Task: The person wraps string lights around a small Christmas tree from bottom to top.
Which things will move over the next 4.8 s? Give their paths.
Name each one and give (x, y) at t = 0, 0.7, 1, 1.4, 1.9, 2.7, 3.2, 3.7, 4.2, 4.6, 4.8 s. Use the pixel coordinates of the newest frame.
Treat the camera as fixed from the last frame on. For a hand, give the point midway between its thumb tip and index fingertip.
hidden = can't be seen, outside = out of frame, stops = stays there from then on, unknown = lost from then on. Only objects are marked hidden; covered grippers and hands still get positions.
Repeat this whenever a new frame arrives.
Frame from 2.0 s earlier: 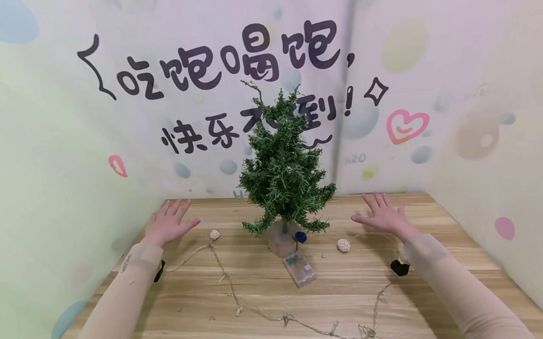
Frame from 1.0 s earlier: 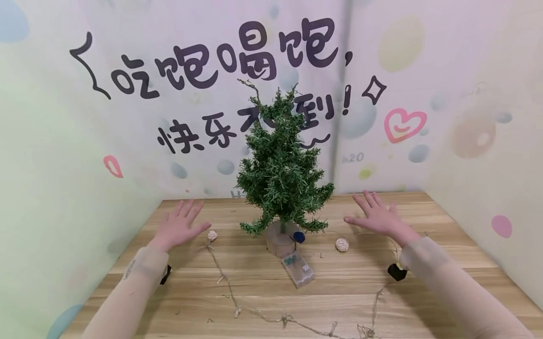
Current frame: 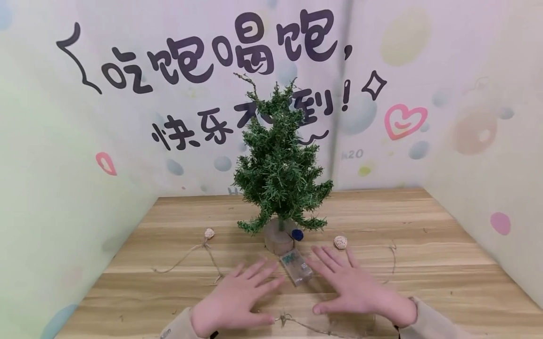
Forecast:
string lights with twine and rattan balls: (283, 318) (283, 318) (283, 318) (283, 318) (289, 319) (285, 314) (275, 291) (259, 272) (248, 262) stops
left hand: (278, 296) (289, 322) (288, 326) (282, 332) (284, 327) (279, 315) (264, 287) (244, 268) (222, 256) (220, 257) (218, 255)
right hand: (309, 280) (298, 316) (299, 319) (299, 325) (299, 324) (309, 326) (306, 308) (305, 295) (306, 275) (309, 282) (311, 282)

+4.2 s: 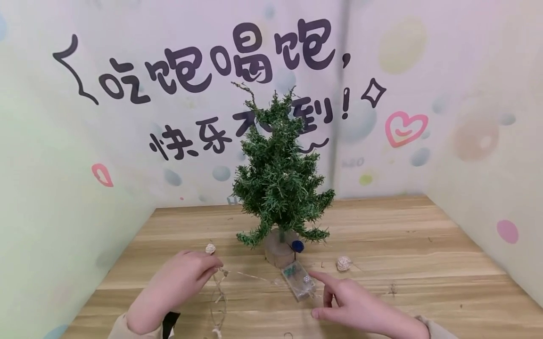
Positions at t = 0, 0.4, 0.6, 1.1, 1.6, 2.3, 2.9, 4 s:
string lights with twine and rattan balls: (248, 276) (250, 277) (250, 277) (243, 293) (253, 300) (260, 312) (282, 317) (236, 283)
left hand: (221, 269) (219, 270) (216, 269) (202, 265) (192, 275) (246, 276) (275, 322) (222, 284)
right hand: (308, 289) (312, 297) (315, 296) (318, 301) (318, 309) (313, 314) (304, 307) (305, 291)

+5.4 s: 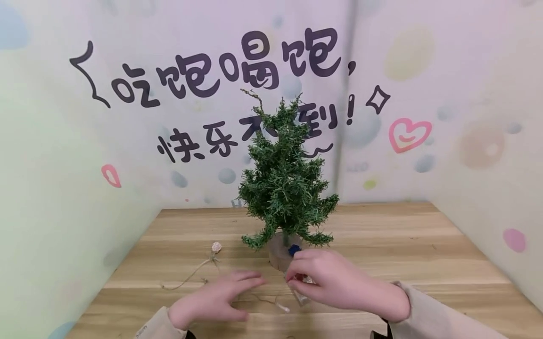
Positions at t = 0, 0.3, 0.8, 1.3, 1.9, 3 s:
string lights with twine and rattan balls: (255, 298) (258, 291) (235, 256) (223, 220) (220, 197) (214, 164)
left hand: (257, 297) (252, 310) (216, 263) (183, 239) (176, 207) (128, 149)
right hand: (287, 283) (282, 265) (297, 224) (308, 204) (317, 181) (330, 185)

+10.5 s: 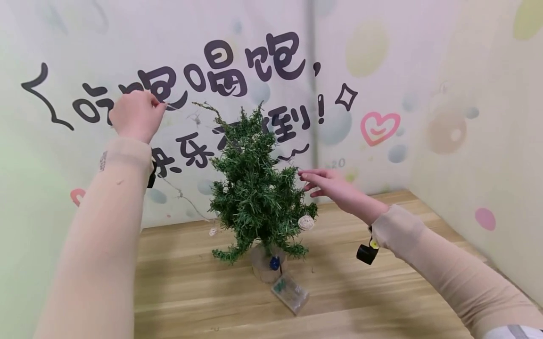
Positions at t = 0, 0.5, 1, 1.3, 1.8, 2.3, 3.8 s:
string lights with twine and rattan balls: (195, 119) (166, 147) (150, 163) (140, 145) (147, 142) (176, 175) (156, 149)
left hand: (160, 106) (127, 136) (105, 147) (99, 132) (113, 122) (169, 161) (214, 164)
right hand: (300, 174) (299, 205) (304, 222) (304, 225) (270, 203) (170, 154) (181, 136)

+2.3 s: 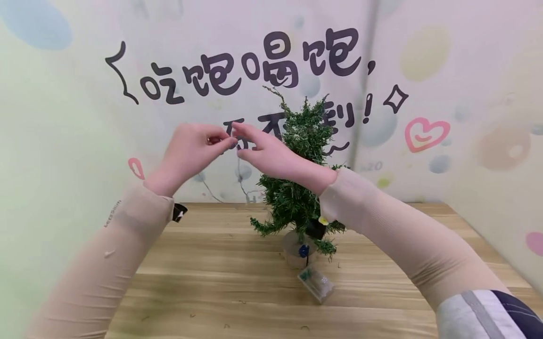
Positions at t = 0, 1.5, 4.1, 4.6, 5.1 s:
string lights with twine and rattan balls: (237, 155) (226, 129) (272, 297) (248, 316) (279, 273)
left hand: (232, 143) (260, 152) unknown
right hand: (234, 136) (249, 120) (268, 288) (279, 294) (328, 256)

